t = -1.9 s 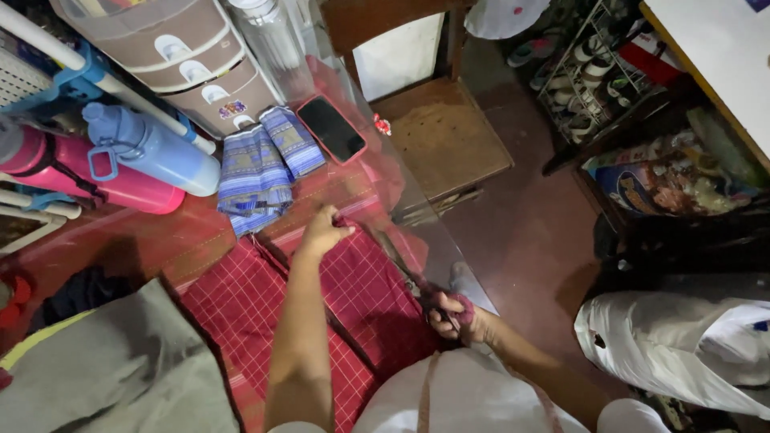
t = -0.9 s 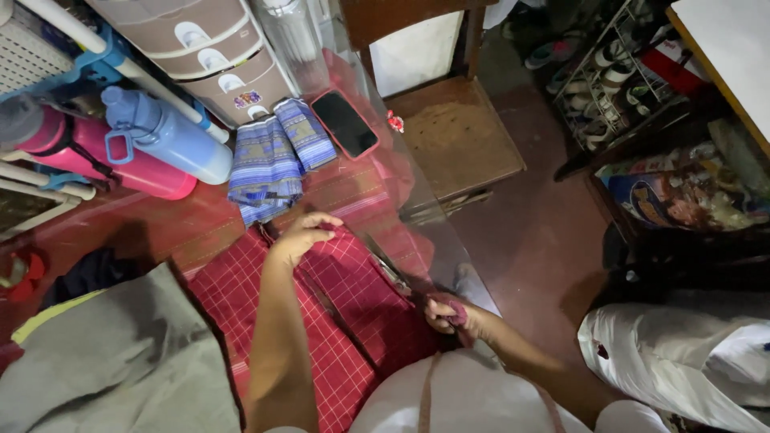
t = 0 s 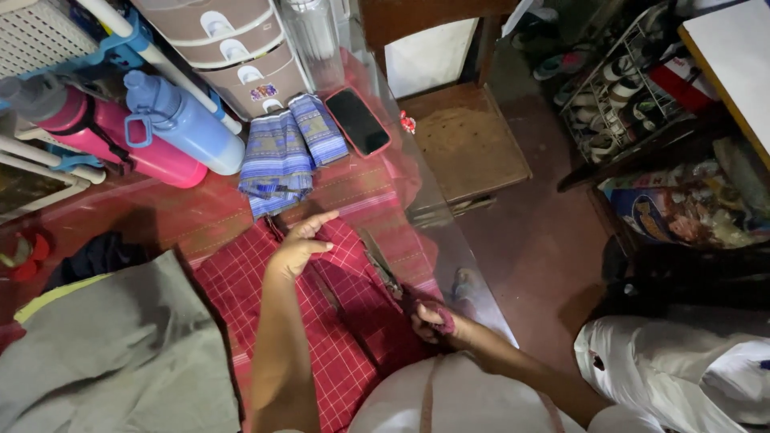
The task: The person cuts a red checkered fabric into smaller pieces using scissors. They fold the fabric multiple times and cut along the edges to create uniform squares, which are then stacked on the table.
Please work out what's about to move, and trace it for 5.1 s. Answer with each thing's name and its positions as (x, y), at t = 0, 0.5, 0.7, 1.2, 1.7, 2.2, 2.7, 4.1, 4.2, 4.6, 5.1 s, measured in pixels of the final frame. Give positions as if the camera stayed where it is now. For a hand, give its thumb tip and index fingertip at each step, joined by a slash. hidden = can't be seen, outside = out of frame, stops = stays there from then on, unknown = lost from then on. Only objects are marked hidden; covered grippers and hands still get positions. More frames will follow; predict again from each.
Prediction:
scissors with pink-wrapped handle: (398, 290) (401, 284) (403, 285) (402, 278) (399, 273) (383, 251) (385, 248) (418, 193) stops
red checkered fabric piece: (367, 298) (367, 296) (370, 295) (373, 295) (379, 293) (383, 293) (388, 292) (398, 297) (403, 303) (444, 351) outside
left hand: (333, 251)/(337, 211) (334, 251)/(339, 208) (336, 250)/(341, 207) (337, 244)/(342, 204) (342, 243)/(344, 200) (352, 236)/(345, 198) (354, 220)/(344, 206) (375, 220)/(365, 211) (382, 251)/(363, 225) (364, 332)/(362, 316) outside
right hand: (418, 300)/(427, 345) (411, 307)/(415, 306) (409, 312)/(413, 310) (418, 297)/(416, 299) (410, 295)/(416, 296) (397, 254)/(399, 278) (394, 265)/(408, 274) (375, 233)/(393, 227) (381, 230)/(398, 228) (443, 259)/(438, 244) (523, 370)/(525, 353)

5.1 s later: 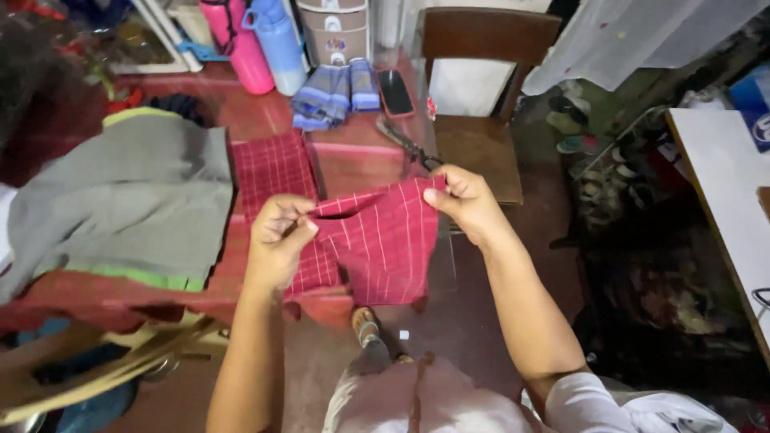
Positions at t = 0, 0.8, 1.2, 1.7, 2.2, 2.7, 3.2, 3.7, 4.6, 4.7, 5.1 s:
red checkered fabric piece: (383, 241) (401, 232) (406, 193) (280, 192) (301, 226) (296, 227) (293, 223) (296, 223) stops
left hand: (315, 224)/(308, 204) (390, 226)/(375, 225) (403, 250)/(405, 235) (290, 263)/(279, 267) (277, 282)/(273, 285) (242, 302)/(240, 303) (283, 309)/(261, 292) (295, 313)/(255, 298) (281, 304)/(249, 298) (284, 303)/(251, 308) (282, 321)/(274, 330)
right hand: (418, 198)/(422, 186) (407, 161)/(405, 156) (428, 150)/(427, 139) (284, 94)/(295, 83) (328, 153)/(337, 158) (336, 155)/(340, 148) (313, 150)/(289, 152) (308, 148)/(296, 157) (335, 157)/(346, 138) (385, 163)/(389, 137) (414, 177)/(419, 170)

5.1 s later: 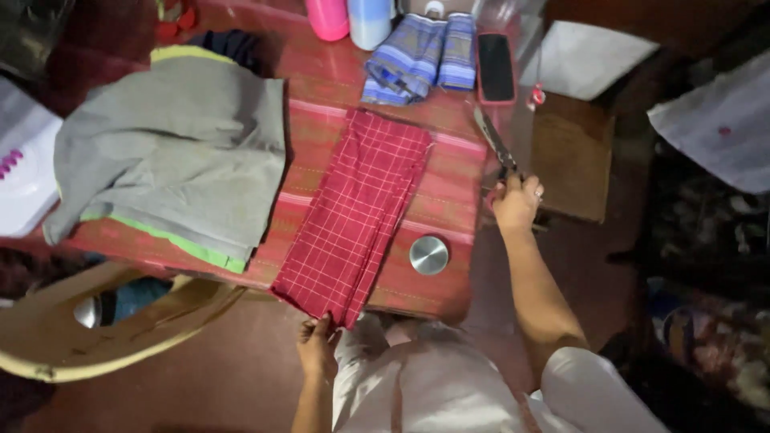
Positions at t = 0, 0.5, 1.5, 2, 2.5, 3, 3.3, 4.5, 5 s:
scissors with pink-wrapped handle: (507, 162) (480, 225) (371, 374) (332, 419) (331, 412) (323, 423) (324, 415) (436, 297) (483, 187)
left hand: (325, 315)/(316, 325) (333, 308)/(326, 314) (329, 293)/(328, 298) (327, 309)/(321, 311) (338, 311)/(344, 312) (339, 291)/(338, 292) (320, 274)/(319, 271) (306, 294)/(310, 298) (326, 309)/(321, 277)
right hand: (501, 187)/(509, 180) (462, 246)/(475, 240) (365, 405)/(368, 404) outside outside outside (334, 431)/outside (422, 316)/(436, 303) (480, 206)/(491, 212)

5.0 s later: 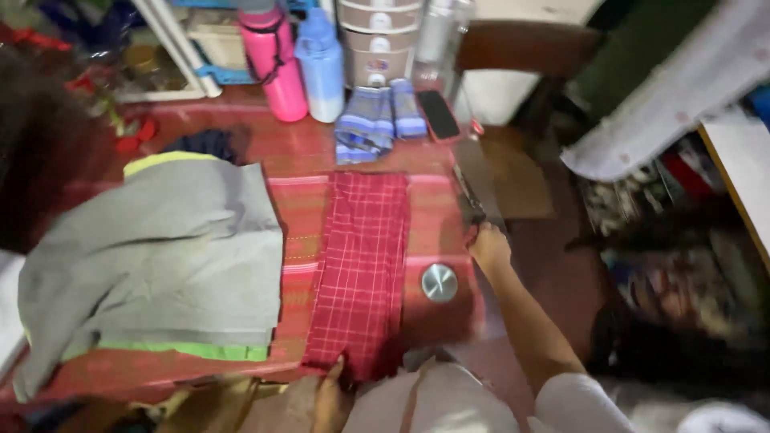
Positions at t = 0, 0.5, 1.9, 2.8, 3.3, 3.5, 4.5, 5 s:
scissors with pink-wrapped handle: (475, 210) (487, 189) (487, 189) (391, 154) stops
red checkered fabric piece: (361, 273) (361, 271) (399, 264) (404, 273) (403, 270) (412, 241) (410, 242) (414, 230)
left hand: (362, 377)/(347, 345) (346, 360)/(338, 365) (330, 252)/(310, 228) (416, 280)/(412, 247) (353, 244)/(345, 237) (360, 221)/(353, 218) (462, 217)/(455, 213) (413, 218)/(408, 209)
right hand: (473, 229)/(484, 231) (387, 188)/(391, 166) (482, 260)/(493, 243) (407, 173)/(399, 153) (480, 253)/(486, 245) (488, 222)/(498, 213) (510, 263)/(511, 271) (457, 232)/(463, 208)

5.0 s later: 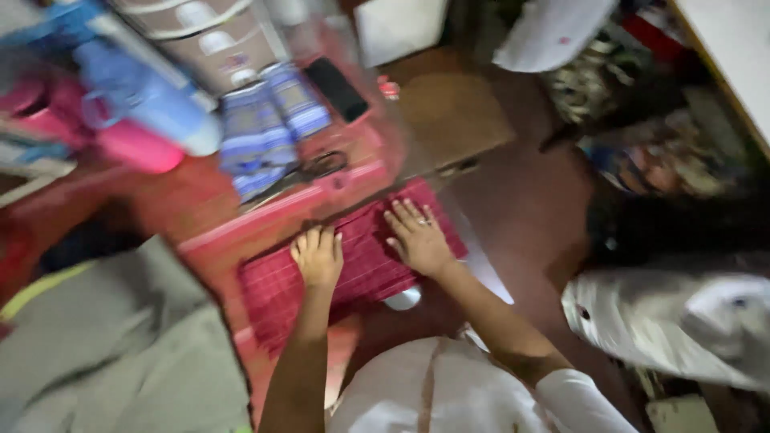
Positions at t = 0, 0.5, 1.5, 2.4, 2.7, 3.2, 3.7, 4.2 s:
scissors with pink-wrapped handle: (298, 177) (298, 177) (298, 177) (298, 177) (298, 177) (299, 168) (337, 258) (335, 302)
left hand: (340, 235)/(332, 227) (252, 272)/(242, 272) (290, 268)/(278, 245) (309, 281)/(280, 263) (273, 305)/(240, 300) (279, 314)/(269, 317) (325, 297)/(309, 276) (330, 300)/(311, 277)
right hand: (387, 238)/(384, 212) (384, 241)/(384, 209) (352, 237)/(344, 211) (379, 217)/(378, 188) (335, 183)/(323, 155) (328, 177)/(322, 161) (352, 293)/(362, 278) (337, 319)/(356, 322)

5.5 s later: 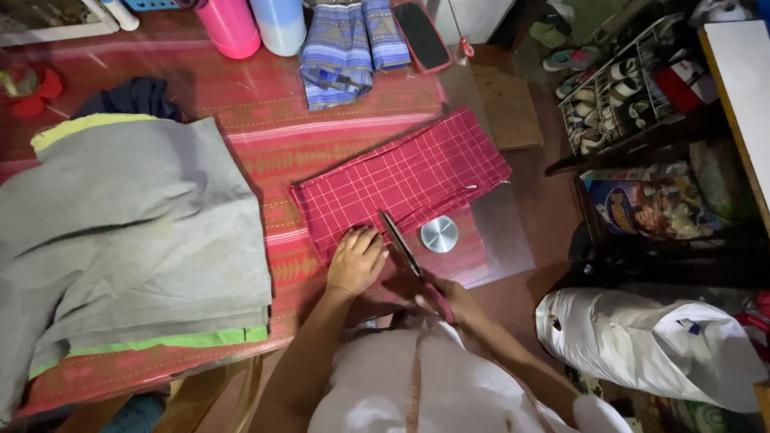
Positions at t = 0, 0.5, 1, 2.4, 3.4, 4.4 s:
scissors with pink-wrapped handle: (417, 271) (438, 303) (435, 300) (410, 267) (401, 245) (388, 226)
left hand: (388, 252)/(383, 235) (384, 248)/(385, 236) (381, 239)/(382, 236) (382, 235)/(381, 226) (382, 229)/(381, 226) (382, 229)/(378, 229)
right hand: (407, 283)/(410, 299) (442, 330)/(454, 334) (440, 322)/(450, 326) (409, 276)/(404, 270) (393, 258)/(395, 263) (382, 240)/(388, 250)

